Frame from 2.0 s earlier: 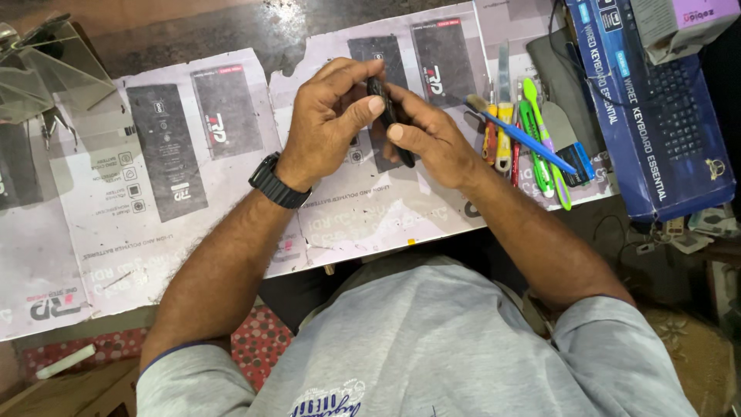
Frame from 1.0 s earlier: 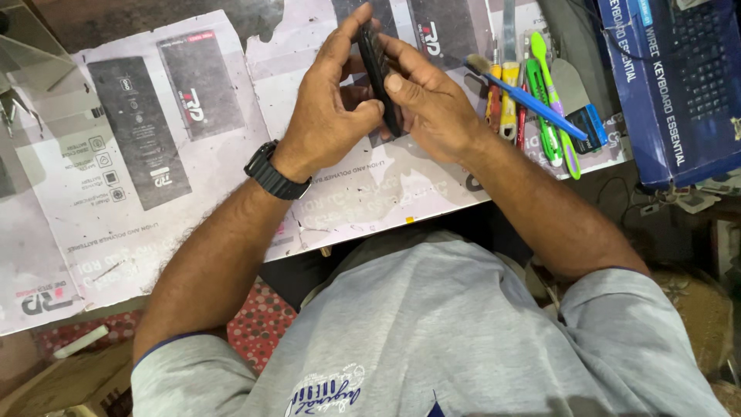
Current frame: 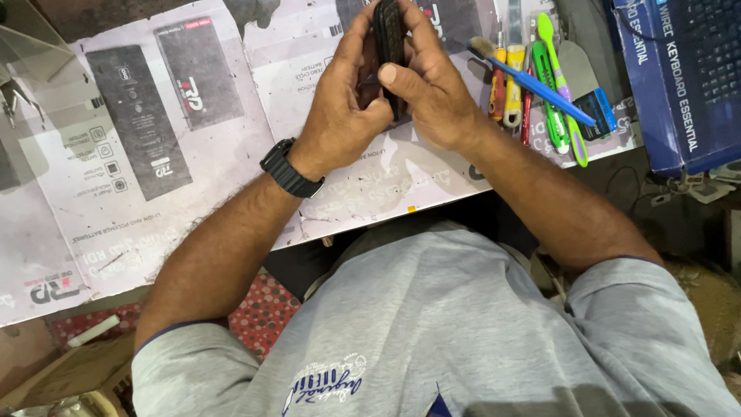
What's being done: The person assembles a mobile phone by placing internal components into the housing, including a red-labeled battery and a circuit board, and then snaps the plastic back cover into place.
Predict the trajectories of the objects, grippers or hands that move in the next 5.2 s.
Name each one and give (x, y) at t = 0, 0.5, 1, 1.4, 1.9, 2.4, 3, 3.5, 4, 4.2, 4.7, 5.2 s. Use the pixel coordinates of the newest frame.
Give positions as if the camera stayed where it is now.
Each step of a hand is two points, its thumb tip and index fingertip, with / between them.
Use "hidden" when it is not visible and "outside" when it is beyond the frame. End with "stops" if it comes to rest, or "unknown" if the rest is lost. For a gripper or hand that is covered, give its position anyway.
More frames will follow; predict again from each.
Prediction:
black keypad phone with red battery: (391, 56) (390, 56) (390, 54) (394, 57) (390, 73) (388, 64) (388, 65) (392, 61) (400, 73) (401, 74) (408, 73) (410, 72)
left hand: (377, 100)/(372, 8) (381, 105)/(365, 9) (382, 108)/(369, 11) (378, 97)/outside (377, 58)/(376, 4) (373, 62)/outside (373, 68)/(370, 2) (357, 72)/(371, 11) (362, 79)/(378, 29) (360, 77)/(377, 31) (357, 77)/(380, 39) (361, 77)/(377, 48)
right hand: (388, 73)/(391, 2) (388, 78)/(397, 3) (387, 80)/(406, 1) (390, 85)/outside (390, 94)/(380, 7) (388, 94)/(384, 6) (394, 97)/(383, 11) (394, 102)/(387, 13) (391, 116)/(389, 17) (391, 115)/(389, 13) (395, 104)/(400, 35) (397, 100)/(402, 41)

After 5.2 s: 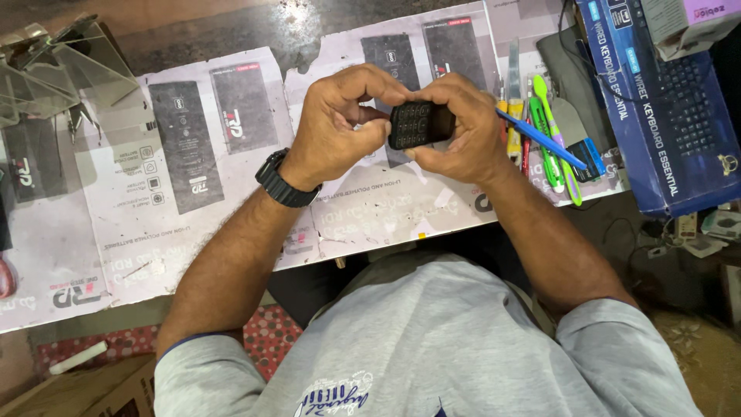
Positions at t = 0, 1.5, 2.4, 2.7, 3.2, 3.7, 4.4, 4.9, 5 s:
black keypad phone with red battery: (423, 123) (426, 143) (422, 153) (420, 142) (429, 134) (430, 95) (425, 95) stops
left hand: (381, 124)/(397, 102) (381, 138)/(395, 137) (383, 156)/(399, 142) (385, 163)/(406, 141) (404, 147)/(425, 108) (399, 135)/(417, 79) (403, 128)/(417, 87) (403, 120)/(413, 95) (398, 123)/(415, 93)
right hand: (409, 145)/(416, 98) (421, 165)/(417, 119) (416, 169)/(422, 129) (416, 169)/(415, 120) (415, 132)/(420, 83) (444, 66)/(438, 51) (443, 69)/(438, 61) stops

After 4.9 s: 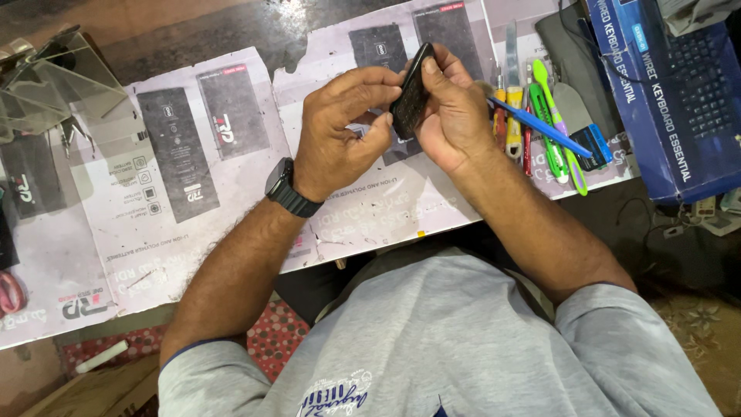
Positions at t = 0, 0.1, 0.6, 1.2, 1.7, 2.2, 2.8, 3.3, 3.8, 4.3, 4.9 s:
black keypad phone with red battery: (412, 91) (412, 91) (412, 89) (412, 88) (415, 87) (418, 86) (430, 86) (430, 87) (423, 91) (411, 108) (406, 117)
left hand: (390, 116)/(399, 91) (386, 121)/(400, 88) (386, 122)/(401, 82) (386, 122)/(399, 83) (382, 119)/(399, 91) (390, 126)/(401, 99) (396, 134)/(415, 97) (401, 133)/(418, 101) (395, 139)/(414, 73) (396, 149)/(406, 63) (389, 145)/(392, 60)
right hand: (430, 60)/(429, 50) (431, 59)/(431, 50) (431, 58)/(429, 48) (432, 58)/(430, 49) (436, 56)/(436, 43) (416, 64)/(433, 34) (434, 53)/(450, 32) (459, 42)/(449, 33) (446, 50)/(441, 35) (426, 67)/(419, 53) (419, 74)/(404, 65)

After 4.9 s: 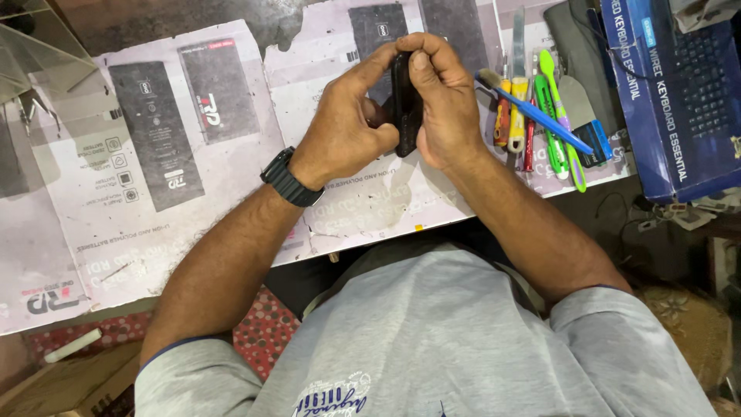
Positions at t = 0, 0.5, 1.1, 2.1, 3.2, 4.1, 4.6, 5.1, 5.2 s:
black keypad phone with red battery: (405, 103) (402, 106) (400, 109) (414, 99) (396, 73) stops
left hand: (385, 132)/(392, 40) (383, 125)/(390, 48) (382, 127)/(390, 48) (422, 142)/(424, 82) (382, 76)/(381, 25) (366, 67)/(382, 26) (362, 68)/(380, 25) stops
right hand: (421, 57)/(406, 46) (413, 63)/(397, 51) (410, 67)/(396, 51) (429, 42)/(402, 62) (405, 108)/(397, 53) (397, 107)/(392, 56) stops

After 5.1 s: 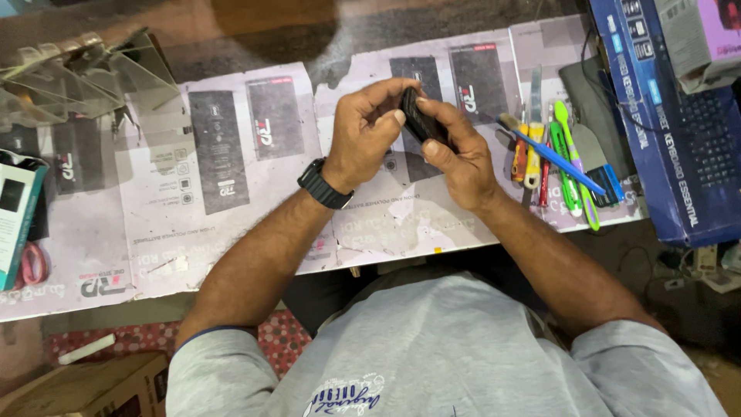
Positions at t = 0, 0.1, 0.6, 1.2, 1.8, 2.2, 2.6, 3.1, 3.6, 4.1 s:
black keypad phone with red battery: (424, 120) (421, 122) (422, 112) (419, 107) (415, 106) (410, 92) (435, 105) (451, 101) (428, 122) (415, 127)
black phone back cover: hidden hidden hidden hidden hidden hidden (431, 105) (448, 100) (425, 122) (413, 127)
left hand: (398, 116)/(415, 85) (396, 118)/(415, 86) (419, 116)/(413, 75) (422, 110)/(409, 80) (415, 112)/(404, 79) (411, 107)/(399, 65) (445, 154)/(452, 136) (436, 172)/(454, 141) (431, 146)/(427, 77) (420, 143)/(416, 75)
right hand: (426, 146)/(422, 107) (426, 148)/(424, 108) (429, 139)/(425, 102) (427, 135)/(426, 96) (430, 132)/(423, 94) (426, 123)/(422, 82) (475, 96)/(432, 88) (461, 122)/(451, 77) (420, 156)/(437, 85) (417, 158)/(427, 87)

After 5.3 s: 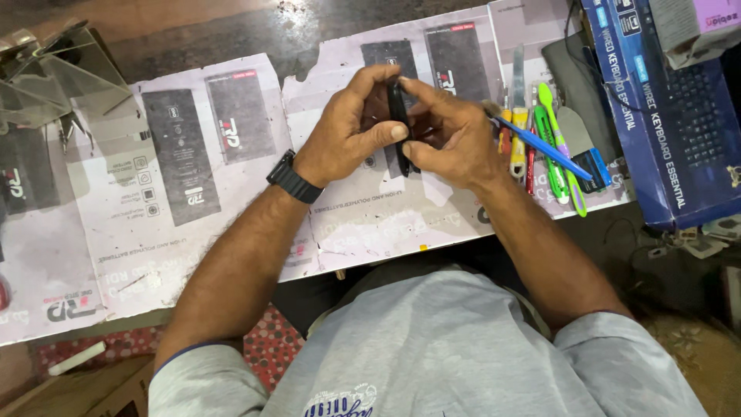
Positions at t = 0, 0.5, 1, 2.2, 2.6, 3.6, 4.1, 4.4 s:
black keypad phone with red battery: (402, 125) (406, 123) (419, 120) (437, 91) (418, 100) (403, 101) stops
black phone back cover: (397, 125) (398, 126) (386, 133) (379, 107) (374, 102) (355, 94) (361, 92) (370, 99)
left hand: (406, 128)/(401, 67) (399, 109)/(398, 65) (386, 111)/(401, 75) (363, 83)/(365, 59) (354, 78)/(361, 54) (355, 84)/(340, 53) (364, 99)/(352, 79) (395, 133)/(378, 97)
right hand: (411, 148)/(406, 79) (407, 139)/(400, 74) (428, 131)/(418, 67) (456, 87)/(437, 68) (430, 98)/(439, 59) (415, 106)/(431, 58) (398, 125)/(400, 110) (427, 126)/(430, 116)

